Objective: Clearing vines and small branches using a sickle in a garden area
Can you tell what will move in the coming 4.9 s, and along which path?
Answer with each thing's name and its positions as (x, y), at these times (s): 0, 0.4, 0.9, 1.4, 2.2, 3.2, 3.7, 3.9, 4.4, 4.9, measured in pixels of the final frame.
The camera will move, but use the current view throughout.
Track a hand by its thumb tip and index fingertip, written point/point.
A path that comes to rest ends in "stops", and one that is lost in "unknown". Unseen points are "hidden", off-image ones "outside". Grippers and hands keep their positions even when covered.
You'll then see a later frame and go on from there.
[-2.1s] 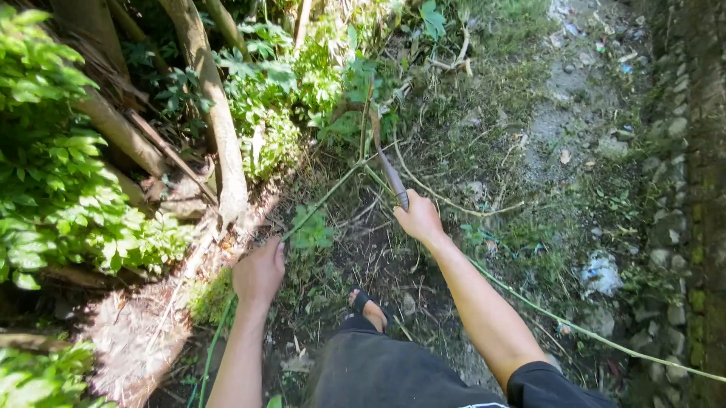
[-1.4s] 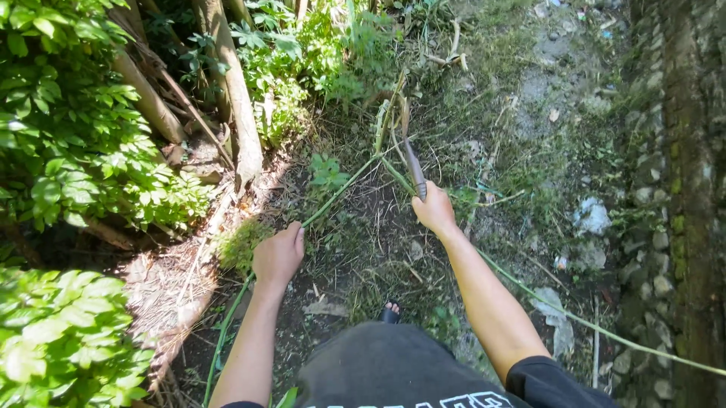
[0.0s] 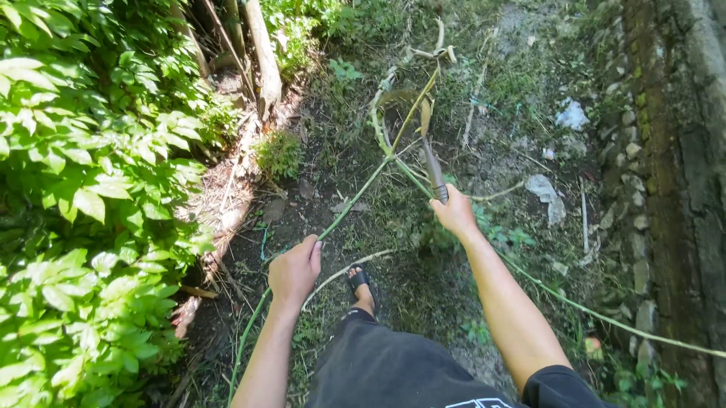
curved sickle: (425, 136) (409, 154) (404, 154) (397, 131) (416, 155) (377, 198) (383, 218) (395, 237) (406, 316) outside
long green branch: (361, 190) (355, 207) (352, 214) (351, 194) (369, 215) (334, 268) (333, 291) (345, 310) (356, 402) outside
left hand: (319, 246)/(317, 241) (318, 263)/(316, 257) (320, 269)/(318, 263) (317, 253)/(316, 248) (329, 285)/(324, 278) (296, 362)/(293, 356) (281, 398)/(285, 387) outside/(290, 402) outside outside
right hand: (431, 204)/(436, 200) (425, 214)/(430, 211) (425, 216)/(429, 211) (424, 195)/(428, 191) (441, 220)/(444, 214) (414, 261)/(420, 257) (423, 285)/(428, 288) (432, 305)/(439, 302) (446, 391)/(448, 383) outside

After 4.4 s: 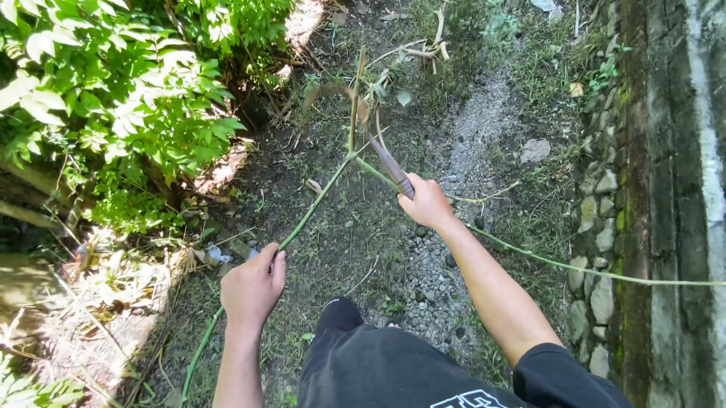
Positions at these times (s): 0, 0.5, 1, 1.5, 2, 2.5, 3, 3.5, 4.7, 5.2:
curved sickle: (371, 136) (337, 217) (305, 312) (273, 393) outside outside outside outside outside outside
long green branch: (327, 187) (292, 278) (246, 397) outside outside outside outside outside outside outside
left hand: (282, 260)/(278, 251) (243, 369)/(238, 359) outside outside outside outside outside outside outside outside
right hand: (401, 198)/(404, 195) (379, 282)/(381, 279) (356, 378)/(361, 372) outside outside outside outside outside outside outside

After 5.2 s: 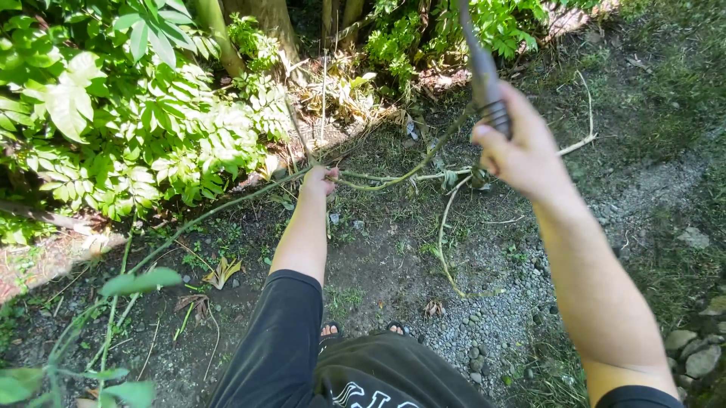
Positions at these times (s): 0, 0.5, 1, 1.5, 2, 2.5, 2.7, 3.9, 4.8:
curved sickle: (479, 57) (412, 126) (358, 167) (300, 153) (309, 187) (333, 190) (315, 184) (322, 191) (305, 180)
long green branch: (318, 170) (313, 157) (264, 192) (260, 203) (266, 198) (268, 191) (269, 198) (278, 197) (275, 197)
left hand: (327, 172)/(328, 171) (312, 159)/(313, 160) (273, 209)/(268, 214) (269, 226)/(267, 230) (268, 219)/(268, 220) (271, 222)/(271, 223) (273, 221)/(272, 221) stops
right hand: (479, 135)/(483, 85) (428, 196)/(430, 179) (393, 220)/(392, 206) (322, 191)/(321, 176) (339, 209)/(339, 213) (352, 215)/(356, 208) (343, 216)/(344, 217) (345, 224)/(355, 221) (333, 213)/(336, 219)

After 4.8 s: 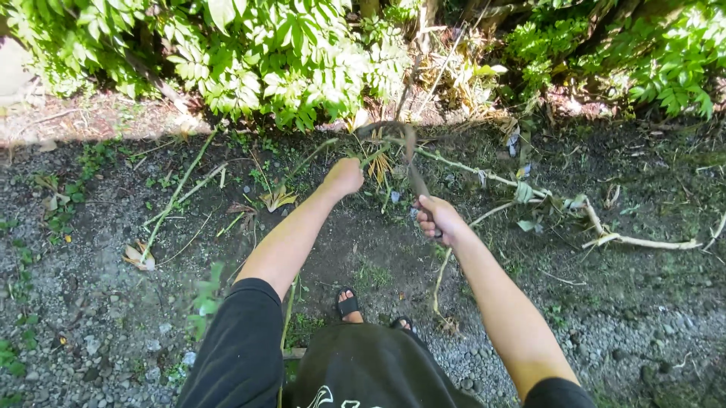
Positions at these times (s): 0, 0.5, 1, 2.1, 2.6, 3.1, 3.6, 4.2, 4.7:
curved sickle: (410, 156) (422, 150) (422, 187) (397, 223) (388, 175) (396, 195) (412, 117) (380, 104) (384, 170)
long green branch: (370, 158) (372, 160) (370, 162) (320, 212) (314, 143) (319, 149) (320, 143) stops
left hand: (362, 182)/(358, 182) (363, 179)/(359, 187) (361, 178)/(359, 184) (292, 244)/(286, 254) (288, 155)/(283, 162) (282, 147)/(276, 158) (297, 146)/(285, 160) (306, 143)/(296, 161) (309, 137)/(299, 156)
right hand: (421, 202)/(419, 208) (426, 213)/(432, 207) (437, 228)/(442, 215) (418, 253)/(418, 241) (397, 213)/(401, 205) (397, 212)/(405, 211) (407, 166)/(408, 166) (392, 163)/(397, 172) (394, 203)/(400, 209)

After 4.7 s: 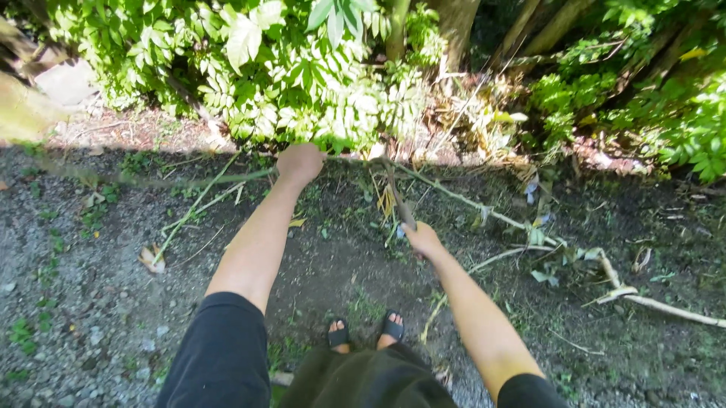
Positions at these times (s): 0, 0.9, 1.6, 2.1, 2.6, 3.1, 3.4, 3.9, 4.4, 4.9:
curved sickle: (395, 190) (409, 189) (419, 122) (432, 191) (417, 139) (363, 111) (370, 94) (368, 112) outside (388, 86)
long green branch: (335, 158) (339, 157) (342, 156) (350, 76) (343, 76) (337, 73) (339, 66) (339, 54) (348, 59) (355, 50)
left hand: (323, 153)/(311, 170) (314, 159)/(313, 172) (326, 152)/(326, 162) (327, 96)/(338, 101) (315, 104)/(328, 112) (306, 111)/(317, 127) (316, 100)/(323, 115) (314, 98)/(321, 113) (317, 97)/(325, 113) (321, 96)/(331, 107)
right hand: (401, 223)/(407, 230) (417, 222)/(424, 219) (412, 190)/(418, 186) (440, 228)/(441, 234) (423, 178)/(431, 162) (432, 128)/(442, 114) (437, 113)/(446, 96) (448, 115)/(455, 100) (480, 81)/(487, 78) (478, 95)/(485, 84)

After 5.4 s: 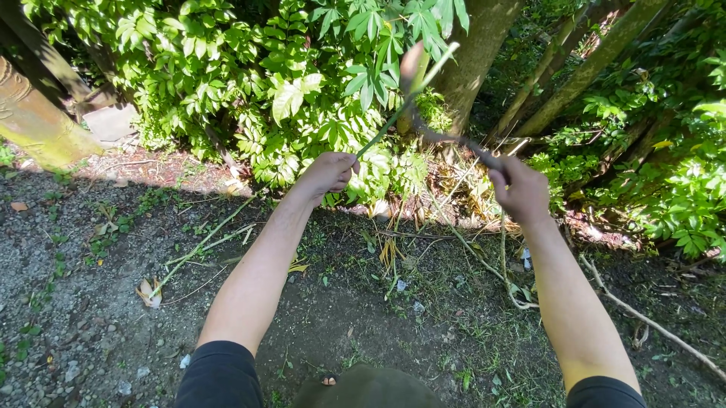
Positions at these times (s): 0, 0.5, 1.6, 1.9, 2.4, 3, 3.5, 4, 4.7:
curved sickle: (429, 134) (467, 103) (409, 158) (471, 99) (409, 154) (383, 178) (561, 86) (495, 116) (470, 99)
long green branch: (383, 129) (385, 132) (403, 116) (398, 129) (399, 115) (388, 118) (385, 138) (382, 114) (387, 149)
left hand: (350, 160)/(358, 171) (352, 157)/(359, 173) (369, 154)/(373, 165) (363, 163)/(364, 176) (354, 159)/(359, 169) (355, 158)/(364, 162) (352, 177)/(358, 187) (357, 174)/(361, 166) (355, 195)/(358, 187)
right hand: (486, 173)/(493, 166) (497, 167)/(505, 160) (487, 167)/(497, 151) (547, 138)/(549, 130) (494, 171)/(502, 158) (466, 187)/(473, 174) (569, 155)/(568, 158) (482, 191)/(471, 192) (383, 168)/(385, 165)

